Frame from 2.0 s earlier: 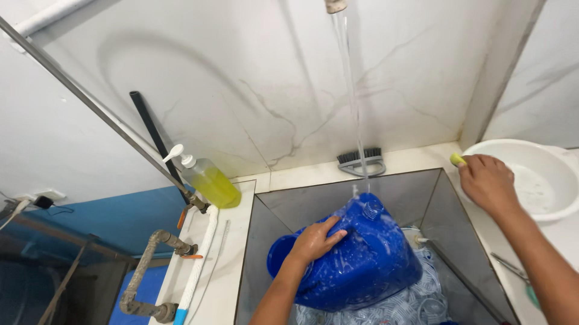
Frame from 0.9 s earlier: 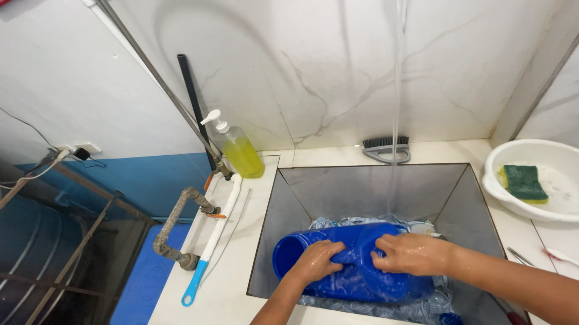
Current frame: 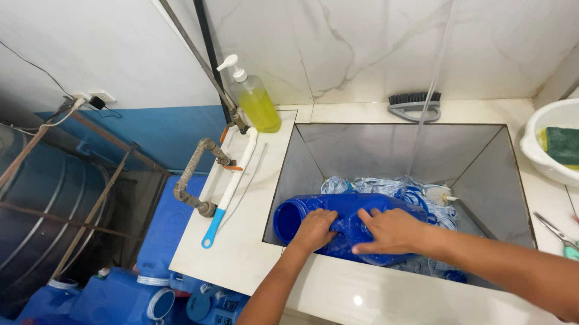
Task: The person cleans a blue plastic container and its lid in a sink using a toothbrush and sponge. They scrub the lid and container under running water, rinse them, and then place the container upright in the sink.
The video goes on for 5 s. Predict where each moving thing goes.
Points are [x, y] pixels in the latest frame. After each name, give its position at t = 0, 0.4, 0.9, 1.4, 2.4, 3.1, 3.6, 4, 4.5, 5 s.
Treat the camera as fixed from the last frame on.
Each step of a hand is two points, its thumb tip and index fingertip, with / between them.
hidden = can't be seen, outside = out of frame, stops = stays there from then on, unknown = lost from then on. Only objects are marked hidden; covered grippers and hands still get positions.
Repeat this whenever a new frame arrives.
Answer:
blue plastic jerry can: [351, 231] [367, 236] [408, 226] stops
small blue screw cap: hidden [351, 189] [408, 129] [445, 142] [423, 144] [432, 136] [428, 126] [456, 131] [472, 143] [468, 159]
scissors with mint green handles: [565, 242] [565, 242] [555, 241] [504, 207] [473, 135] [468, 119] [456, 184] [539, 252] [540, 250] [498, 220]
left hand: [334, 233]/[336, 218] [362, 223]/[355, 187] [407, 115]/[412, 123] [445, 139]/[442, 142] [433, 147]/[428, 140] [439, 150]/[429, 137] [430, 125]/[429, 117] [455, 119]/[462, 122] [475, 136]/[473, 134] [475, 168]/[465, 159]
right hand: [361, 242]/[363, 214] [389, 214]/[390, 193] [566, 254]/outside [511, 218]/[500, 217] [455, 143]/[461, 141] [451, 128]/[457, 123] [462, 192]/[479, 186] outside [551, 266]/[560, 257] [505, 221]/[485, 232]

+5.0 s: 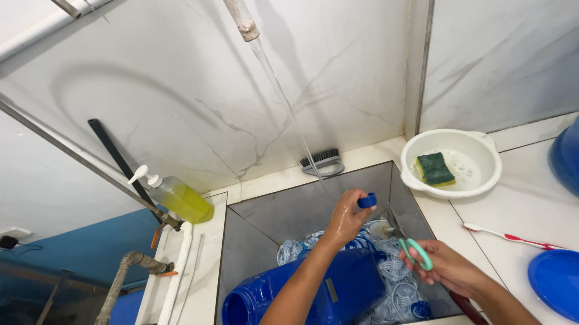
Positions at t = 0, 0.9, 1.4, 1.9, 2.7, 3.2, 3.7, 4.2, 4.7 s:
small blue screw cap: [366, 200] [358, 204] [359, 209] [356, 211] [364, 191] [361, 183] [336, 182] [331, 177] [331, 175]
scissors with mint green handles: [409, 246] [388, 233] [385, 199] [367, 194] [484, 255] stops
red and white toothbrush: [511, 237] [511, 237] [511, 237] [511, 237] [511, 237] [395, 198] [346, 192] [339, 194] [341, 191]
left hand: [373, 207]/[364, 201] [365, 213]/[360, 206] [360, 215]/[358, 207] [363, 224]/[361, 215] [365, 188]/[368, 180] [354, 174]/[358, 175] [326, 177]/[338, 175] [327, 174]/[339, 171] [323, 172]/[337, 168]
right hand: [411, 246]/[404, 259] [398, 231]/[386, 256] [372, 213]/[375, 206] [368, 203]/[370, 195] [495, 255]/[490, 247] [402, 217]/[396, 204] [356, 207]/[351, 200] [348, 200]/[346, 193] [348, 201]/[346, 195]

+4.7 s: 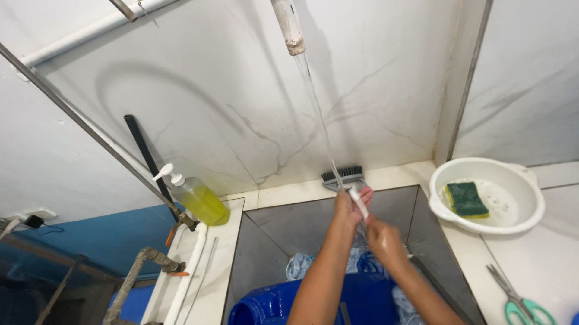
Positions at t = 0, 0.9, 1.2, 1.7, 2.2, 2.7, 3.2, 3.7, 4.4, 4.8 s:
blue plastic jerry can: [315, 302] [315, 302] [315, 302] [315, 302] [315, 302] [303, 309] [292, 319] outside outside outside
small blue screw cap: [352, 193] [353, 191] [349, 191] [351, 197] [354, 203] [330, 260] [301, 267] hidden hidden hidden
red and white toothbrush: [365, 213] [366, 209] [380, 209] [383, 201] [374, 205] [337, 296] [341, 312] outside outside outside
left hand: [344, 188]/[359, 186] [349, 182]/[354, 184] [341, 185]/[348, 184] [347, 188]/[354, 192] [343, 188]/[351, 191] [331, 247]/[334, 258] [298, 268]/[303, 263] [304, 273]/[308, 272] [292, 280]/[295, 279] [289, 282]/[292, 276]
right hand: [369, 223]/[367, 216] [368, 221]/[366, 211] [385, 213]/[384, 206] [381, 209]/[377, 201] [377, 205]/[379, 204] [366, 297]/[350, 291] outside/[351, 308] outside outside outside

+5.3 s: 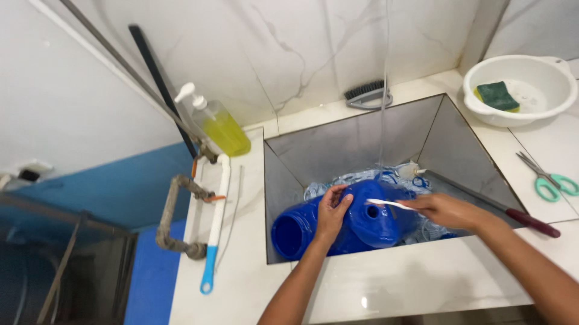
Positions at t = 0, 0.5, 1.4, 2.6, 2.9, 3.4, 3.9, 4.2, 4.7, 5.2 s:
blue plastic jerry can: [348, 221] [384, 192] [411, 155] [394, 161] stops
red and white toothbrush: [402, 206] [561, 129] [563, 116] stops
left hand: [353, 198]/[350, 188] [355, 172]/[345, 170] [395, 116]/[362, 104] [380, 135]/[370, 146] [382, 133]/[372, 142] [383, 137]/[372, 147] stops
right hand: [413, 214]/[390, 204] [561, 158]/[560, 139] [378, 123]/[372, 111] [385, 122]/[374, 118] [380, 122]/[380, 118] [378, 124]/[383, 121] [375, 118]/[390, 119] [381, 125]/[384, 121] [381, 119]/[395, 120] [379, 129]/[388, 123]

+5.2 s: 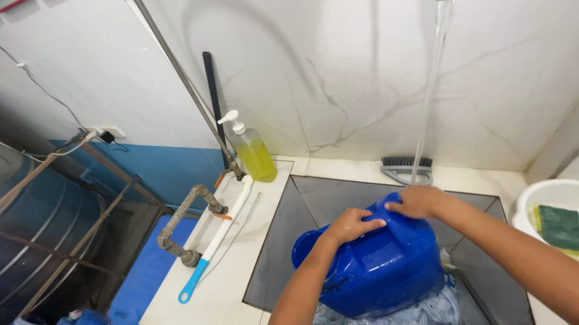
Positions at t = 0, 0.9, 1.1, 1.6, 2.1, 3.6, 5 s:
blue plastic jerry can: [375, 260] [376, 256] [379, 255] [401, 259] [382, 260] [366, 253] [372, 258]
red and white toothbrush: outside outside outside outside outside [389, 244] [385, 220]
left hand: [383, 224]/[376, 225] [383, 213]/[371, 221] [389, 207]/[372, 208] [396, 206]/[387, 203] [377, 235]/[364, 224] [362, 223]/[359, 217] [361, 233]/[357, 229]
right hand: [389, 209]/[404, 206] [390, 195]/[398, 199] [391, 186]/[402, 190] [400, 175]/[397, 184] [405, 179]/[399, 189] [408, 267]/[398, 233] [390, 253]/[391, 227]

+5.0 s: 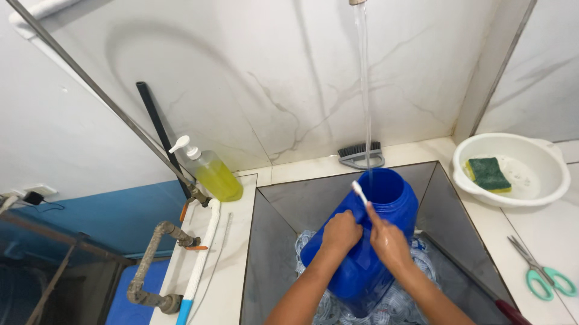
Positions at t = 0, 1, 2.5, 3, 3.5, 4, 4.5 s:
blue plastic jerry can: [364, 244] [364, 247] [355, 247] [360, 241] [364, 236] [329, 206] [306, 206]
small blue screw cap: hidden hidden hidden hidden hidden [308, 194] [317, 116]
red and white toothbrush: [368, 205] [373, 209] hidden [518, 236] stops
left hand: [348, 223]/[343, 220] [367, 223]/[358, 218] [339, 221]/[329, 220] [351, 205]/[342, 199] [358, 208]/[350, 204] [271, 239]/[290, 240] [223, 256]/[243, 251]
right hand: [378, 234]/[372, 210] [389, 214]/[382, 206] unknown

